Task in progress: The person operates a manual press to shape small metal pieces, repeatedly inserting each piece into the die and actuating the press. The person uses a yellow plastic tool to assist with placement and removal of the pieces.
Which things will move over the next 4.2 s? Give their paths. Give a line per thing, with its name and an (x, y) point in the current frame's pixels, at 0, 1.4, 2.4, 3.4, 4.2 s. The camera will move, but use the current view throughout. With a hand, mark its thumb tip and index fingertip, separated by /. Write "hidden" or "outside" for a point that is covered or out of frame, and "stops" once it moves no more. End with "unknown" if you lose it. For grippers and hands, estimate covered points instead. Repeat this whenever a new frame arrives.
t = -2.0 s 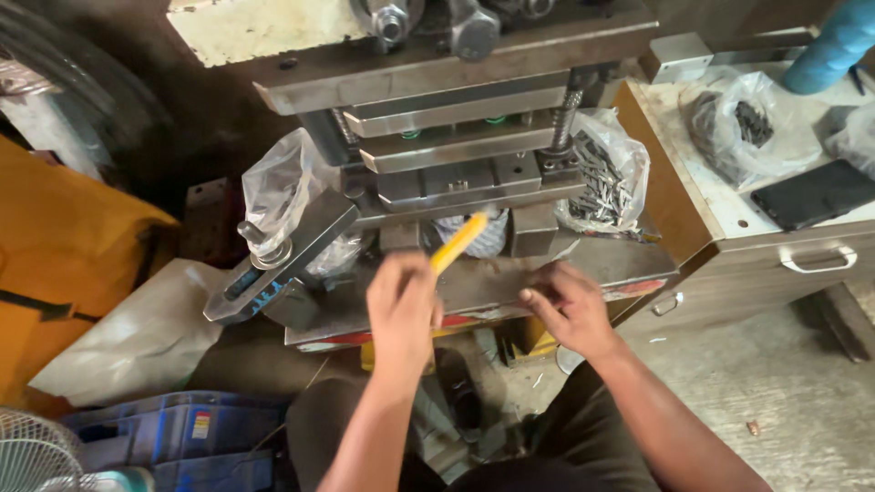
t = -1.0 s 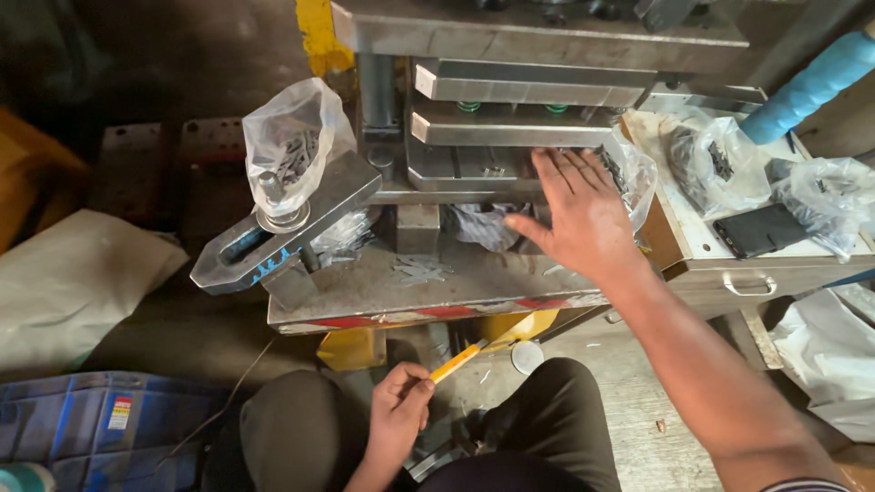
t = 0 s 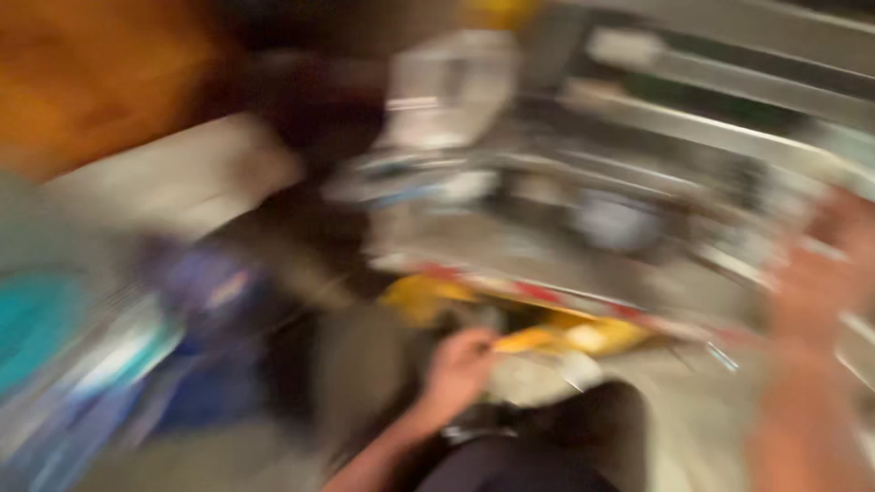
yellow plastic tool: (524, 340) (526, 356) (530, 361) (520, 357) (512, 358)
left hand: (497, 351)/(498, 340) (499, 369)/(498, 366) (505, 379)/(503, 378) (500, 376)/(498, 377) (485, 373)/(485, 371)

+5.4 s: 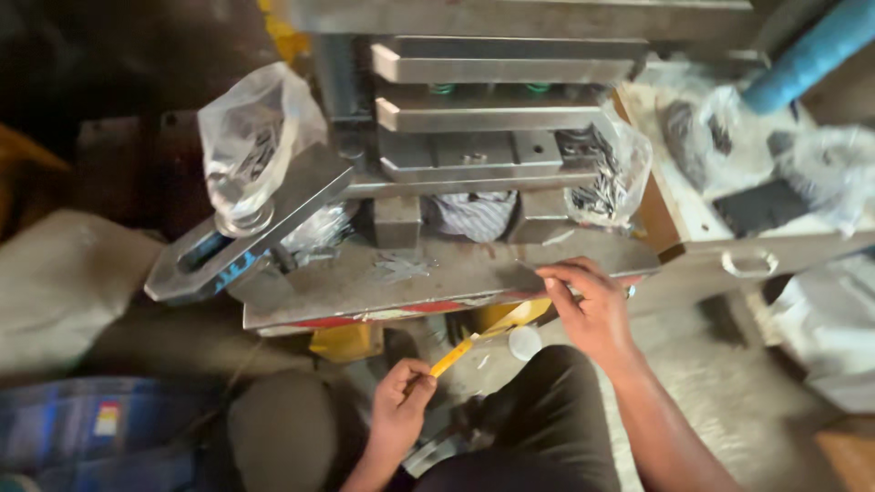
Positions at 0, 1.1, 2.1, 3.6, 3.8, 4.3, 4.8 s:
yellow plastic tool: (451, 357) (442, 371) (449, 369) (422, 350) (395, 340) (389, 157) (387, 156)
left hand: (433, 377)/(432, 375) (432, 394)/(430, 393) (433, 396)/(433, 396) (404, 379)/(404, 379) (372, 376)/(372, 374) (367, 176)/(365, 172) (365, 175)/(363, 169)
right hand: (547, 278)/(542, 269) (473, 146)/(502, 96) (474, 173)/(508, 96) (425, 191)/(443, 109) (414, 189)/(425, 102) stops

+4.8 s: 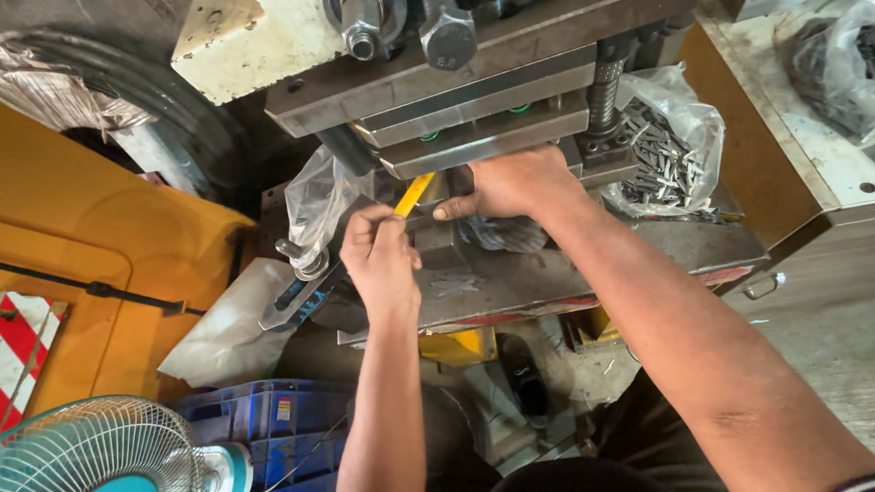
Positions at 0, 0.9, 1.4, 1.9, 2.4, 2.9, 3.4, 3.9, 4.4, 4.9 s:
yellow plastic tool: (413, 195) (417, 203) (422, 187) (436, 197) (499, 327) (538, 356) (521, 353) (537, 359) (541, 360) (546, 359)
small metal strip: hidden hidden hidden hidden hidden hidden (307, 193) (451, 186) (433, 183) hidden
left hand: (397, 216)/(393, 211) (401, 234)/(396, 231) (400, 203)/(396, 198) (430, 221)/(426, 221) (462, 352)/(461, 354) (521, 353)/(518, 352) (515, 348)/(509, 346) (524, 364)/(524, 357) (529, 367)/(529, 361) (531, 368)/(531, 364)
right hand: (440, 225)/(442, 142) (446, 221)/(453, 143) (443, 224)/(453, 137) (448, 220)/(455, 142) (457, 212)/(452, 159) (441, 204)/(433, 199) (306, 191)/(304, 181) (471, 184)/(478, 179) (456, 208)/(450, 167) (465, 199)/(458, 125)

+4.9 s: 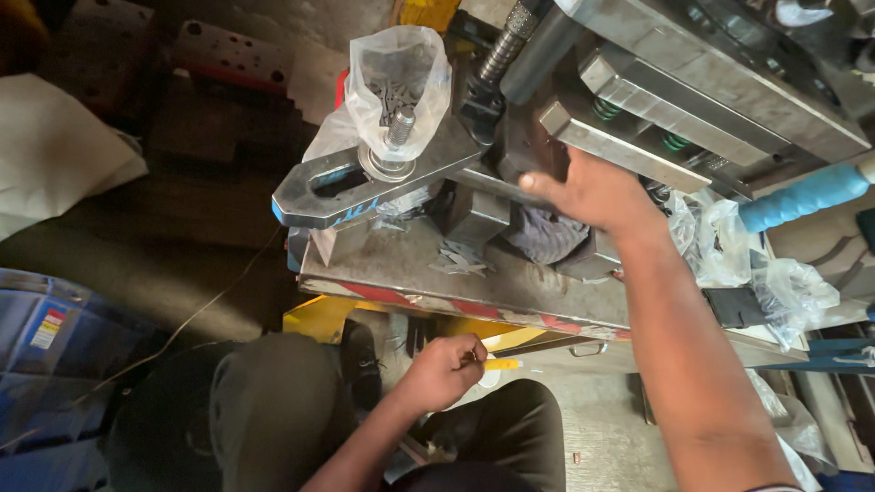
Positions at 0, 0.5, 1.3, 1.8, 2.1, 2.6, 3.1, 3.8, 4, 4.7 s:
yellow plastic tool: (499, 364) (501, 363) (489, 380) (493, 376) (494, 375) stops
small metal strip: hidden hidden hidden hidden hidden (470, 269) (516, 244) hidden hidden hidden
right hand: (523, 187)/(551, 117) (529, 198)/(565, 125) (485, 280)/(486, 267) (490, 265)/(493, 261) (507, 265)/(508, 256) (478, 277)/(480, 267) (531, 259)/(534, 247) (548, 167)/(565, 124) (548, 168)/(564, 125) (538, 199)/(583, 130)

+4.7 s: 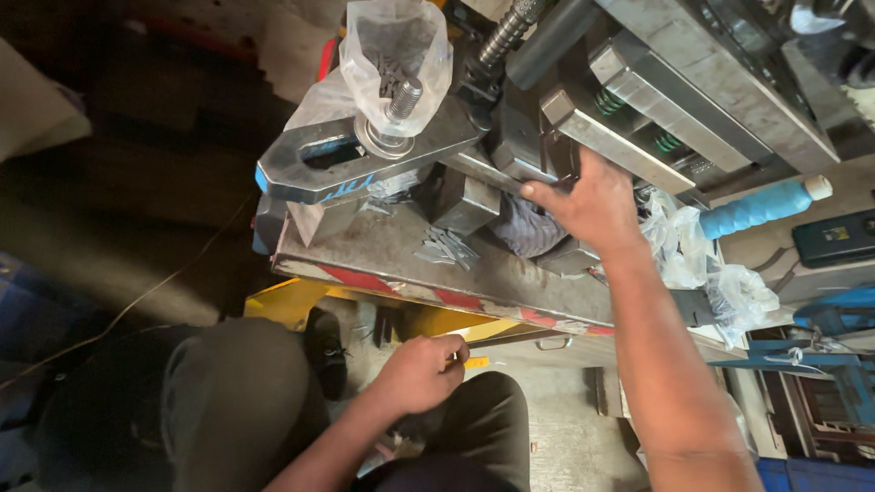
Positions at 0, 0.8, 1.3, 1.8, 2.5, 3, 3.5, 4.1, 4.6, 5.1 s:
yellow plastic tool: (474, 362) (454, 365) (429, 378) (436, 378) (424, 381) (415, 374) (421, 266) (478, 130) (464, 144) (506, 142)
left hand: (459, 370)/(460, 362) (446, 358)/(448, 350) (431, 376)/(426, 371) (434, 375)/(430, 369) (423, 382)/(418, 373) (410, 370)/(408, 365) (375, 292)/(378, 284) (455, 131)/(455, 122) (431, 160)/(426, 156) (479, 149)/(480, 142)
right hand: (524, 191)/(572, 125) (520, 260)/(557, 222) (543, 272)/(533, 286) (538, 271)/(530, 292) (531, 282)/(533, 295) (534, 289)/(532, 300) (521, 308)/(527, 312) (527, 312)/(534, 311) stops

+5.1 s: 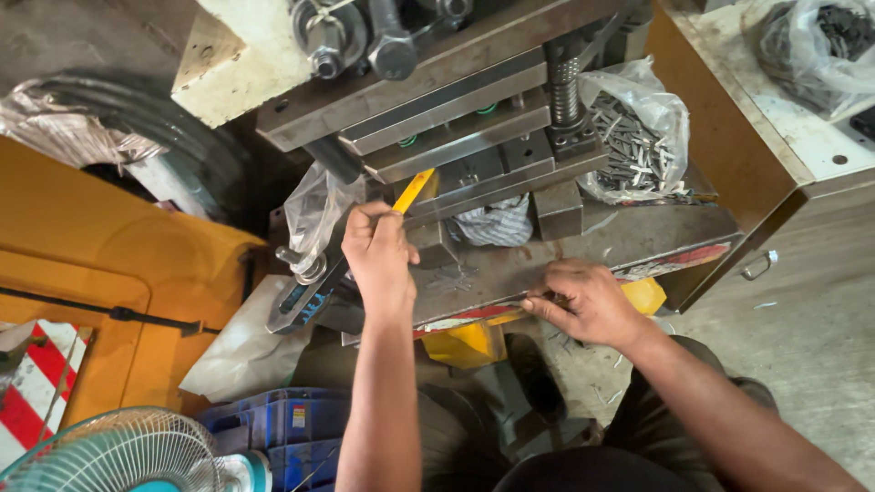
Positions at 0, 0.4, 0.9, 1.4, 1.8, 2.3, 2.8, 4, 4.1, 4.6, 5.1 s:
yellow plastic tool: (412, 191) (414, 193) (421, 191) (410, 238) (535, 349) (530, 342) (517, 343) (525, 350) stops
left hand: (394, 214)/(388, 211) (392, 215)/(385, 214) (399, 216)/(392, 216) (398, 278)/(389, 281) (509, 351)/(505, 350) (520, 340)/(520, 339) (508, 340)/(507, 338) (516, 352)/(515, 346) stops
right hand: (522, 305)/(540, 296) (523, 305)/(536, 297) (525, 304)/(541, 297) (530, 301)/(542, 292) (447, 246)/(437, 195) (374, 218)/(369, 214) (360, 237)/(349, 222) (436, 162)/(440, 131) (434, 160)/(435, 133) (447, 166)/(450, 134) (437, 206)/(432, 189)

